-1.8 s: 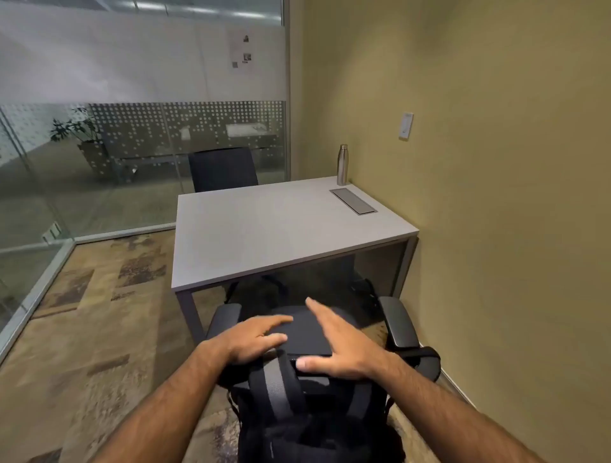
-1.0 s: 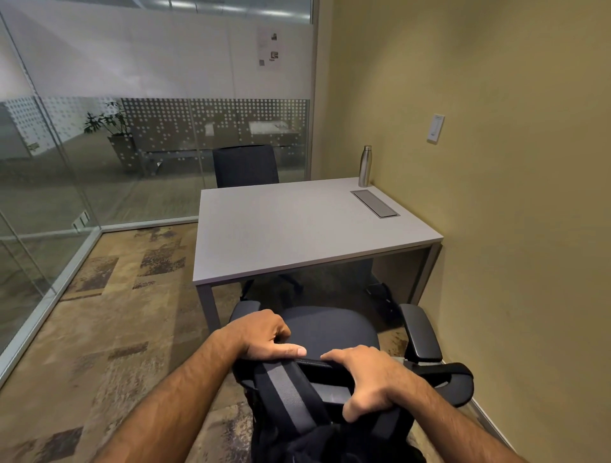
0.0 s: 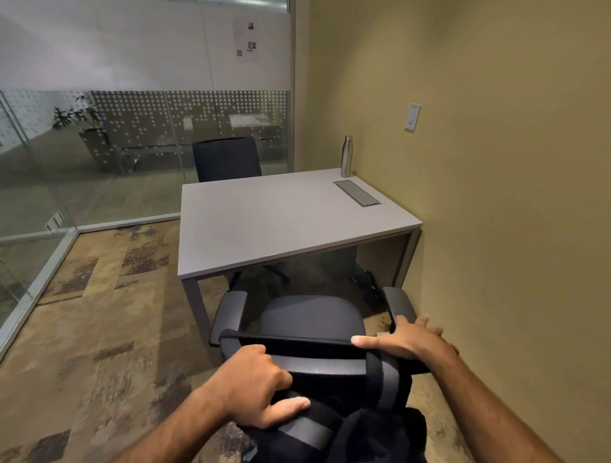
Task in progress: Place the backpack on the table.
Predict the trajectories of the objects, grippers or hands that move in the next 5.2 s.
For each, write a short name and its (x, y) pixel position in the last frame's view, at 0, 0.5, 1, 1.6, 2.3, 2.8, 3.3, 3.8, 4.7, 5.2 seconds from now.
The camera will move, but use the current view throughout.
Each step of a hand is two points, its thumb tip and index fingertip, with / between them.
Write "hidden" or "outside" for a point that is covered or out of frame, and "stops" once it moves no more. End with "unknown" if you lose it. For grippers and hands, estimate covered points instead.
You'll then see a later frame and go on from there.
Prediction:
black backpack with gray striped straps: (348, 441) (415, 447) (479, 451) (535, 420) (580, 378) (564, 336) (513, 275) (522, 218) (418, 159) (395, 167)
left hand: (305, 398)/(261, 392) (408, 421)/(360, 398) (494, 462)/(441, 436) (573, 351)/(531, 301) outside/(592, 294) outside (505, 201)/(482, 215) (496, 188)/(474, 185) (409, 124)/(401, 127) (387, 137)/(383, 136)
right hand: (352, 340)/(399, 320) (418, 349)/(423, 349) (463, 365)/(476, 370) (515, 301)/(543, 321) outside/(610, 262) outside (559, 263)/(568, 251) (553, 195)/(561, 179) (432, 132)/(439, 124) (405, 138)/(411, 134)

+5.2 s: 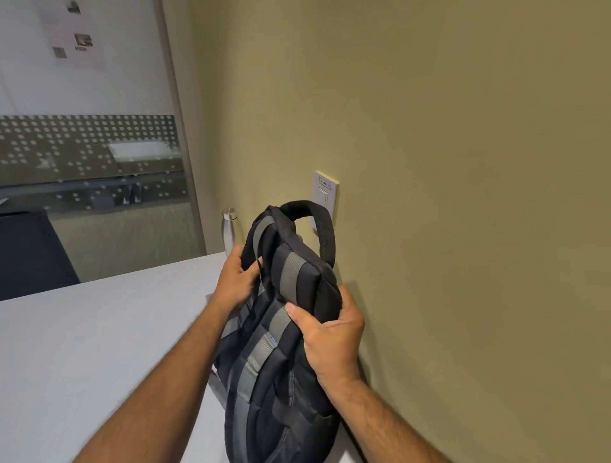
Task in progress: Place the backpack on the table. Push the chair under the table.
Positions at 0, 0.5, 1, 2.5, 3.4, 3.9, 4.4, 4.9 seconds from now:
black backpack with gray striped straps: (282, 353) (283, 353) (285, 372) (279, 362) stops
left hand: (263, 259)/(258, 249) (272, 270)/(267, 261) (280, 307)/(258, 286) unknown
right hand: (287, 304)/(307, 285) (299, 310)/(325, 297) (307, 344)/(361, 298) unknown

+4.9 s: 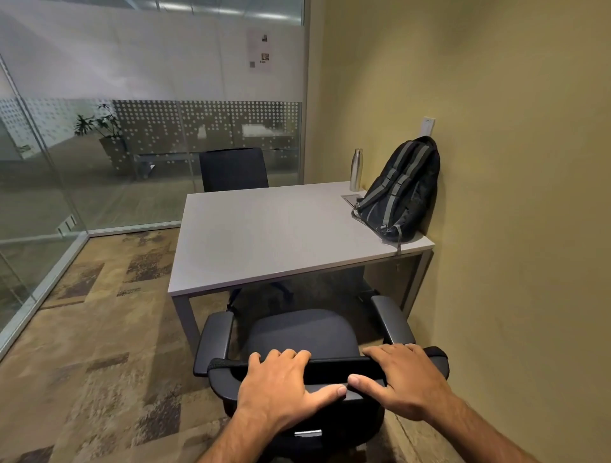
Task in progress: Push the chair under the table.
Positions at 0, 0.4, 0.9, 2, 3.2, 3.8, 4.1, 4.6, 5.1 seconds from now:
black office chair with gray armrests: (307, 370) (317, 347) (325, 328) (321, 319) (322, 320) (321, 320) stops
left hand: (345, 384)/(309, 352) (373, 333)/(331, 316) (384, 295)/(344, 288) (372, 280)/(336, 276) (372, 277)/(335, 273) (367, 265)/(333, 267) (359, 251)/(333, 247) (380, 253)/(360, 235) (384, 265)/(359, 256)
right hand: (353, 370)/(360, 347) (376, 322)/(373, 307) (384, 289)/(379, 281) (371, 277)/(370, 271) (372, 274)/(370, 270) (365, 262)/(364, 262) (358, 247)/(360, 239) (382, 245)/(390, 232) (383, 264)/(393, 251)

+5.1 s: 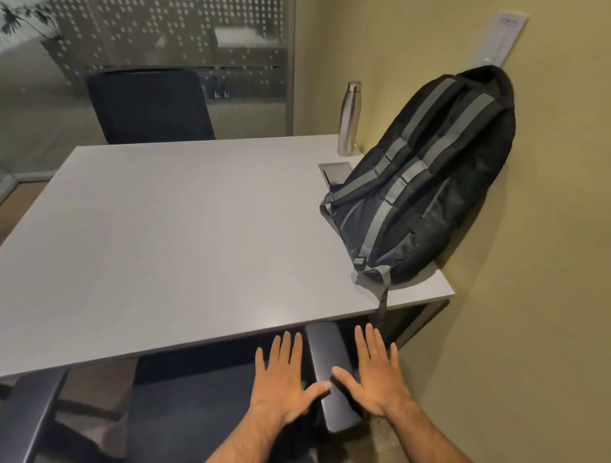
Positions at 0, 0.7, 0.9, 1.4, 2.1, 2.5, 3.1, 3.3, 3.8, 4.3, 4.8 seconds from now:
black office chair with gray armrests: (200, 415) (224, 417) (225, 415) (220, 418) (209, 410) (209, 410) (209, 410) (209, 410) (203, 413) (214, 415) (226, 413)
left hand: (330, 379)/(294, 331) (324, 344)/(325, 345) (323, 345)/(324, 346) (320, 359)/(320, 361) (289, 364)/(273, 343) (195, 377)/(168, 319) outside (2, 415)/outside (27, 399)/(39, 401) (38, 405)/(48, 405) (56, 418)/(61, 416)
right hand: (335, 364)/(365, 324) (330, 346)/(327, 343) (331, 348)/(328, 343) (326, 363)/(324, 358) (311, 358)/(330, 334) (197, 372)/(241, 325) outside/(45, 355) outside/(56, 368) (37, 404)/(55, 392) (51, 408)/(83, 391) (74, 421)/(95, 407)

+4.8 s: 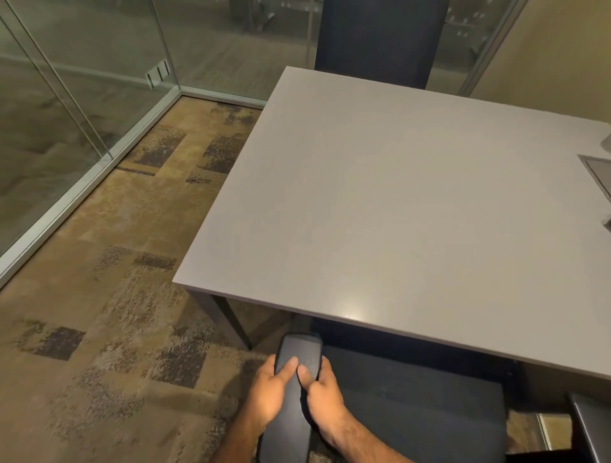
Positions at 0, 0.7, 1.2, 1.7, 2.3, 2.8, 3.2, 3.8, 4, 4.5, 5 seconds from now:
black office chair with gray armrests: (411, 415) (421, 413) (411, 426) (411, 426) (445, 458) outside (495, 457) (527, 440) (544, 447) outside outside
left hand: (292, 362)/(295, 361) (311, 357)/(287, 340) outside/(410, 342) unknown
right hand: (301, 370)/(310, 359) (312, 375)/(332, 352) outside/(549, 382) unknown

